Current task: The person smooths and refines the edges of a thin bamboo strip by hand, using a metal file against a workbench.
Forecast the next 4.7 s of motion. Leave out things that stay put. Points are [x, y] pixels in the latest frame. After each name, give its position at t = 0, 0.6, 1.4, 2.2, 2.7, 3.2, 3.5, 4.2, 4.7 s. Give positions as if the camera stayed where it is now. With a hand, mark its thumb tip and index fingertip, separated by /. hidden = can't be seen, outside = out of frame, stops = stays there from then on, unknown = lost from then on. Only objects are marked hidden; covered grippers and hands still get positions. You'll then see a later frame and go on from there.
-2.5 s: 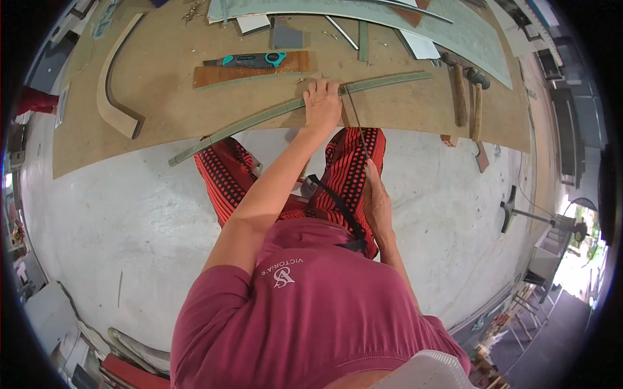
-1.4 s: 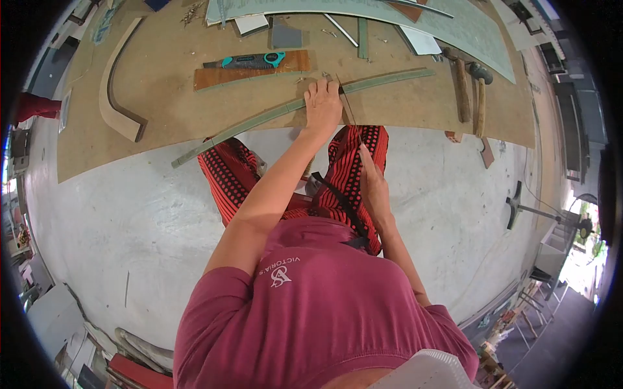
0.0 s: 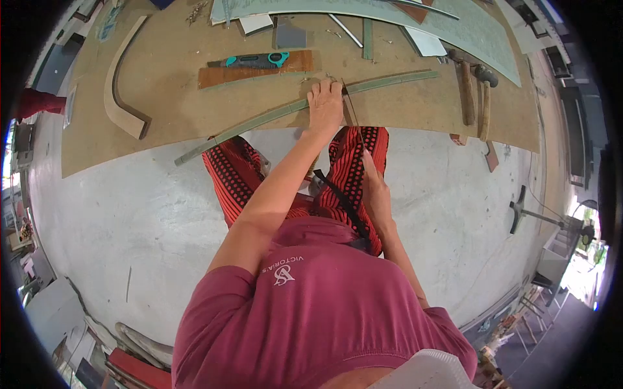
metal hand file: [358, 129] [360, 132] [357, 129] [353, 114] [389, 145] [406, 140] [401, 139] stops
left hand: [338, 98]/[339, 89] [336, 96]/[337, 86] [337, 99]/[337, 87] [337, 99]/[336, 88] [333, 92]/[330, 82] [365, 94]/[367, 82] [361, 101]/[363, 90] [377, 97]/[375, 89] [377, 98]/[374, 90]
right hand: [368, 172]/[367, 149] [369, 182]/[369, 154] [364, 176]/[366, 151] [362, 161]/[363, 137] [384, 196]/[393, 174] [400, 184]/[411, 163] [399, 180]/[408, 159] [399, 179]/[405, 156] [399, 184]/[404, 163]

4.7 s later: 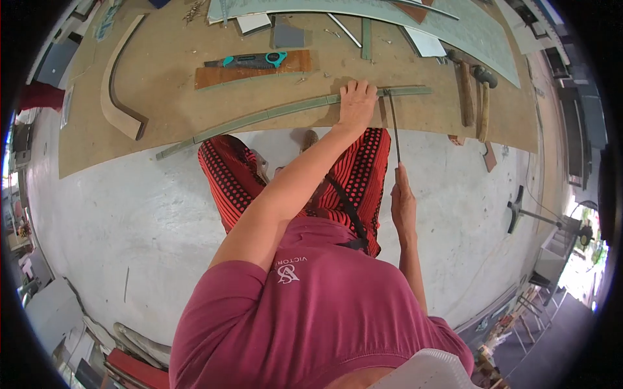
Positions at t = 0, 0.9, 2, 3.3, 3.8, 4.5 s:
metal hand file: [397, 142] [395, 126] [392, 108] [425, 138] [425, 122] [424, 129]
right hand: [397, 186]/[403, 165] [392, 171]/[401, 150] [391, 144]/[397, 135] [423, 171]/[426, 162] [423, 152]/[426, 144] [419, 161]/[422, 153]

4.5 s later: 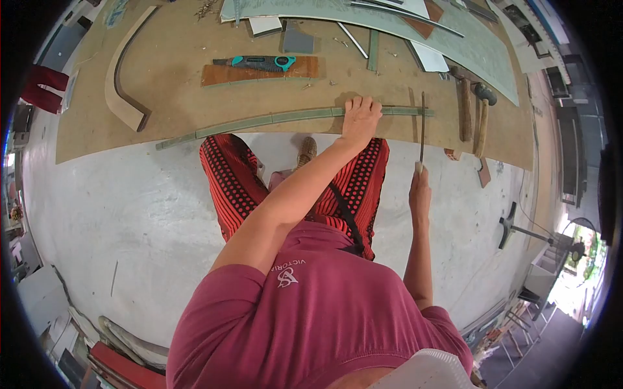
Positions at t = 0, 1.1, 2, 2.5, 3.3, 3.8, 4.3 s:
long thin green strip: [300, 115] [301, 115] [302, 115] [297, 115] [291, 104] [298, 102] [301, 105]
metal hand file: [422, 142] [423, 134] [420, 164] [396, 154] [372, 154] [370, 150] [373, 165]
left hand: [379, 115]/[377, 108] [379, 116]/[377, 109] [380, 115]/[378, 108] [270, 122]/[263, 106] [273, 112]/[276, 100] [291, 107]/[286, 94] [328, 115]/[328, 95]
right hand: [416, 172]/[420, 165] [418, 164]/[422, 156] [411, 196]/[413, 190] [388, 192]/[393, 182] [369, 192]/[374, 182] [367, 188]/[370, 178] [371, 204]/[378, 192]

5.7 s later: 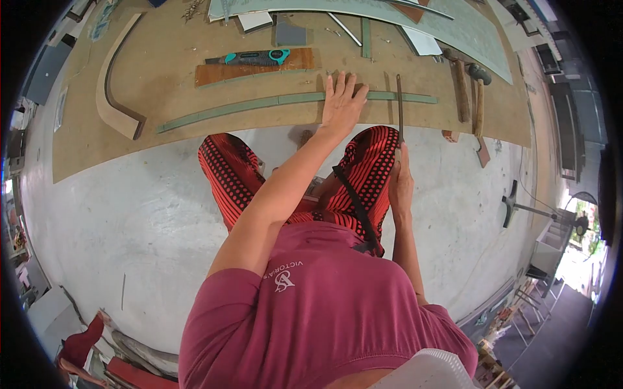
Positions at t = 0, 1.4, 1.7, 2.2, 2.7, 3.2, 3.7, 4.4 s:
long thin green strip: [298, 98] [298, 97] [299, 97] [309, 97] [308, 97] [306, 98] [307, 96] [324, 95]
metal hand file: [401, 124] [406, 83] [388, 136] [370, 130] [369, 127] [369, 126] [382, 140] [349, 134]
left hand: [363, 100]/[365, 85] [367, 102]/[366, 83] [286, 106]/[278, 89] [311, 104]/[304, 93] unknown
right hand: [398, 162]/[404, 143] [399, 137]/[408, 115] [386, 183]/[395, 163] [372, 173]/[377, 154] [372, 169]/[376, 147] [373, 169]/[376, 148] [380, 187]/[386, 167] [357, 181]/[360, 159]

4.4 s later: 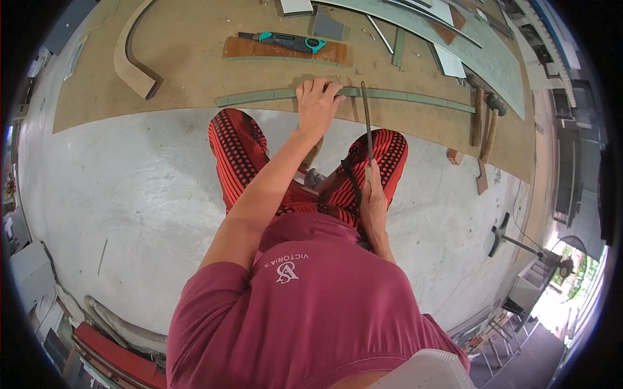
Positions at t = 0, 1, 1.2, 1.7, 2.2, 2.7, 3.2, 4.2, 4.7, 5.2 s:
long thin green strip: [352, 91] [351, 93] [350, 93] [350, 93] [351, 93] [353, 94] [364, 92] [372, 95] [379, 70] [383, 78]
metal hand file: [369, 134] [365, 138] [366, 135] [364, 116] [363, 121] [367, 147] [377, 136] [306, 137] [331, 123] [347, 127]
left hand: [342, 99]/[341, 86] [341, 101]/[340, 89] [342, 100]/[340, 87] [343, 102]/[339, 90] [341, 100]/[338, 88] [342, 101]/[339, 90] [345, 100]/[337, 71] [286, 107]/[284, 95] [311, 98]/[306, 86] [319, 107]/[318, 93]
right hand: [368, 182]/[375, 161] [364, 184]/[371, 164] [364, 180]/[371, 160] [363, 164]/[369, 142] [361, 167]/[368, 144] [368, 195]/[374, 172] [371, 187]/[380, 167] [320, 186]/[322, 159] [340, 178]/[345, 149] [350, 181]/[357, 155]

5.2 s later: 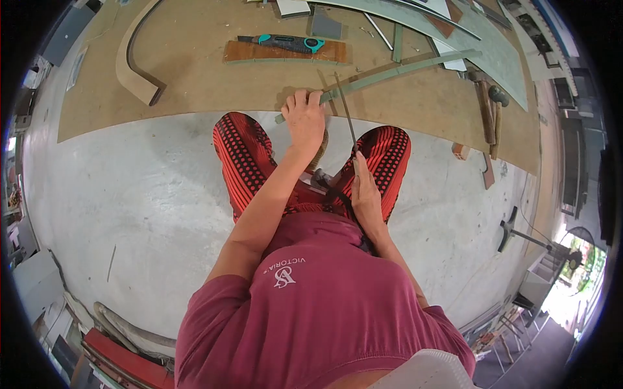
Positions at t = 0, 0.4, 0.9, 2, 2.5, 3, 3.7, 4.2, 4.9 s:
metal hand file: [350, 125] [343, 133] [344, 130] [343, 130] [345, 131] [344, 130] [341, 121] [344, 125] [333, 103]
right hand: [356, 179]/[362, 153] [351, 187]/[356, 161] [352, 180]/[355, 152] [355, 179]/[355, 153] [355, 177]/[356, 151] [356, 177]/[356, 153] [356, 168]/[354, 146] [357, 172]/[356, 149] [347, 149]/[345, 124]

